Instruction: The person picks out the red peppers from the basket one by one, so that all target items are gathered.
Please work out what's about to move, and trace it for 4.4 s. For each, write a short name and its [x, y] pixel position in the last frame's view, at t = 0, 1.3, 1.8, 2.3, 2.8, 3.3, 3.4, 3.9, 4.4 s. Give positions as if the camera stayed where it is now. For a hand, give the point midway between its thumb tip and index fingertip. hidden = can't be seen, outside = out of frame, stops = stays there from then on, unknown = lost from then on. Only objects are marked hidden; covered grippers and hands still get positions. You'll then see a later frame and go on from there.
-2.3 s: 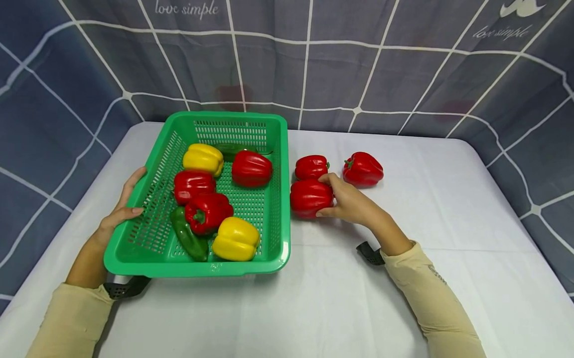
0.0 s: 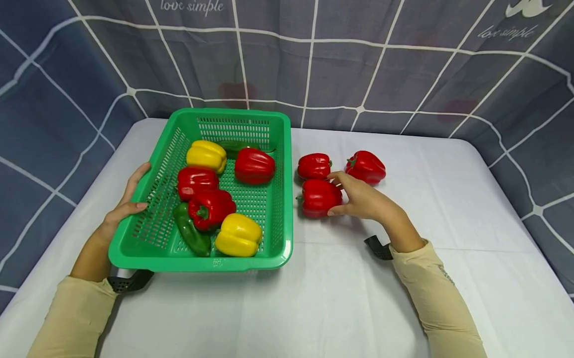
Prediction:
red bell pepper: [321, 198] [319, 199] [318, 199] [317, 199] [309, 200] stops
right hand: [328, 196] [325, 196] [326, 196] [326, 194] [319, 185] [286, 154] [275, 150] [242, 145] [241, 156]

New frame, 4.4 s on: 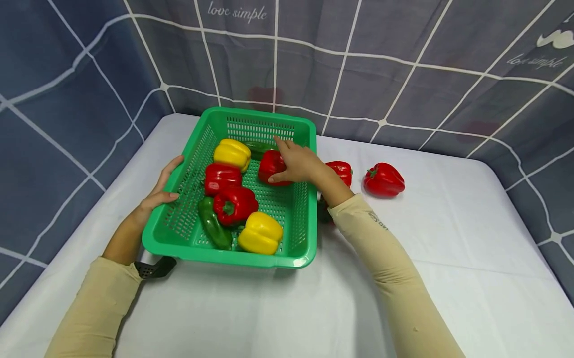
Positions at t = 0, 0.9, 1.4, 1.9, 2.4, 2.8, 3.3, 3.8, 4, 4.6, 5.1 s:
red bell pepper: [274, 168] [272, 166] [270, 162] [269, 155] [277, 151] [305, 151] [362, 175] [388, 190] [392, 195] [388, 203] [386, 204]
right hand: [269, 157] [269, 160] [267, 158] [265, 152] [275, 146] [307, 146] [368, 175] [392, 187] [395, 191] [389, 200] [387, 201]

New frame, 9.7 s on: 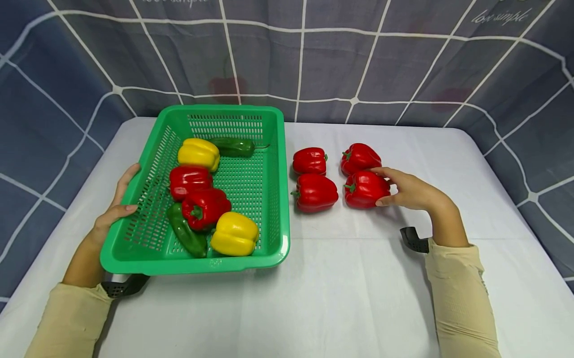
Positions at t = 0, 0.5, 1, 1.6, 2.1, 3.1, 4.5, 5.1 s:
right hand: [374, 188] [374, 188] [373, 188] [373, 188] [375, 188] [377, 184] [296, 158] [240, 151]

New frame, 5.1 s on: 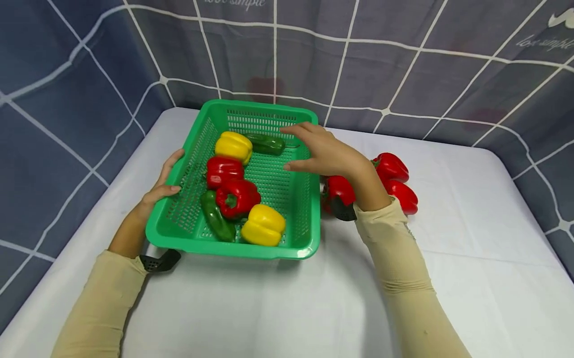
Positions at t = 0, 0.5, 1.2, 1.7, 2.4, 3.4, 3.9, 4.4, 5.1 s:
red bell pepper: [238, 198] [238, 198] [238, 198] [233, 198] [209, 196] [205, 215] [210, 195] [253, 180] [288, 186]
right hand: [279, 148] [230, 153] [220, 191] [226, 199] [194, 197] [199, 215] [206, 195] [248, 181] [288, 185]

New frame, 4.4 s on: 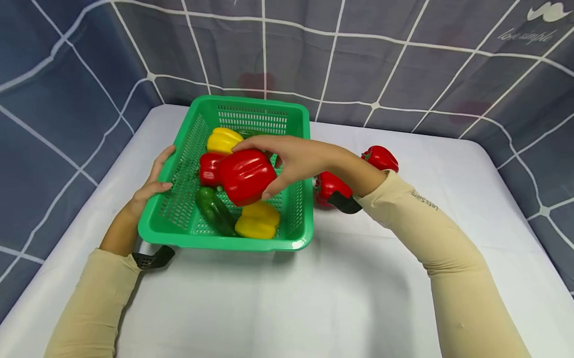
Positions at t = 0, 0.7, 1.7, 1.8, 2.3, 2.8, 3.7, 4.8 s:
red bell pepper: [247, 176] [284, 181] [342, 177] [348, 181] [352, 202] [351, 206] [344, 213] [337, 223]
right hand: [243, 175] [283, 179] [341, 177] [347, 180] [353, 202] [350, 206] [343, 214] [337, 225]

